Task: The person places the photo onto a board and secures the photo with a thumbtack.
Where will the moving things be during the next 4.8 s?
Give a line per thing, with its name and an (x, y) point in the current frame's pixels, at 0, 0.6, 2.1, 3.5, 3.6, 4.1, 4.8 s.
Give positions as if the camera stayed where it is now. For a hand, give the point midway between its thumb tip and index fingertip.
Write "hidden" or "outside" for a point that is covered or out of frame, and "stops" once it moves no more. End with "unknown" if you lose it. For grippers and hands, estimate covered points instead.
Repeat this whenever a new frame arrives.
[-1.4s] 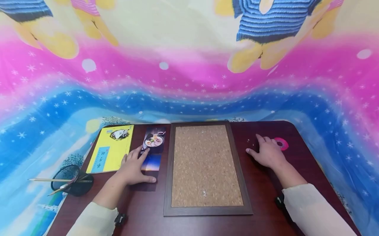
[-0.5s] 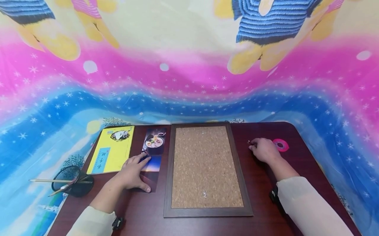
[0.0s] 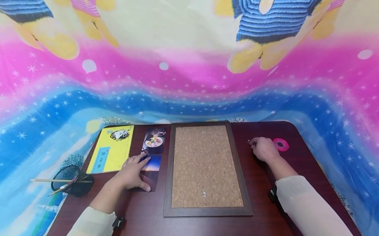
sunset landscape photo: (149, 172) (149, 172) (157, 152) (181, 145) (182, 145) (185, 145) (189, 143)
small metal thumbtack: (252, 146) (252, 145) (247, 142) (229, 137) (229, 137) (224, 136) (218, 133)
left hand: (152, 173) (152, 173) (161, 152) (184, 145) (185, 145) (189, 144) (194, 142)
right hand: (254, 145) (255, 145) (250, 140) (232, 137) (232, 137) (226, 136) (220, 134)

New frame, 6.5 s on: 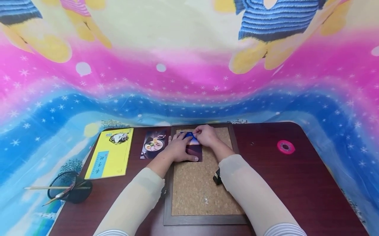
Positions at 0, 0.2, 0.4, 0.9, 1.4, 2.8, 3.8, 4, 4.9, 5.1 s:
right hand: (196, 134) (195, 134) (193, 133) (191, 133) (190, 132) (192, 132) (195, 132) (197, 132) (212, 137) (214, 138)

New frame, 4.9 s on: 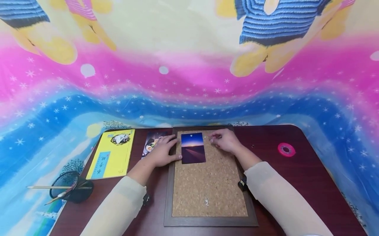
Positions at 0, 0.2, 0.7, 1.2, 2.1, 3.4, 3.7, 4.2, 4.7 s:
right hand: (212, 139) (214, 140) (224, 141) (236, 142) (254, 146) (255, 147) (254, 148) (253, 148) (250, 149)

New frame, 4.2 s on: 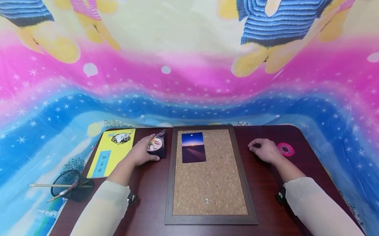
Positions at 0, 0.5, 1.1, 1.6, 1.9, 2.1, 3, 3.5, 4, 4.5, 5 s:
noodle bowl photo: (156, 145) (159, 145) (169, 148) (177, 152) (185, 155) (190, 159) (207, 173) (211, 177) (213, 185) stops
small metal thumbtack: (250, 147) (247, 148) (244, 148) (242, 150) (242, 150) (241, 151) (240, 155) (237, 157) (231, 157) (220, 159) (212, 163)
left hand: (158, 146) (162, 146) (172, 149) (181, 153) (188, 157) (193, 161) (209, 174) (213, 178) (215, 183) (215, 185) (216, 186)
right hand: (253, 148) (250, 149) (247, 148) (246, 150) (245, 151) (244, 152) (243, 157) (240, 158) (232, 158) (222, 161) (215, 162)

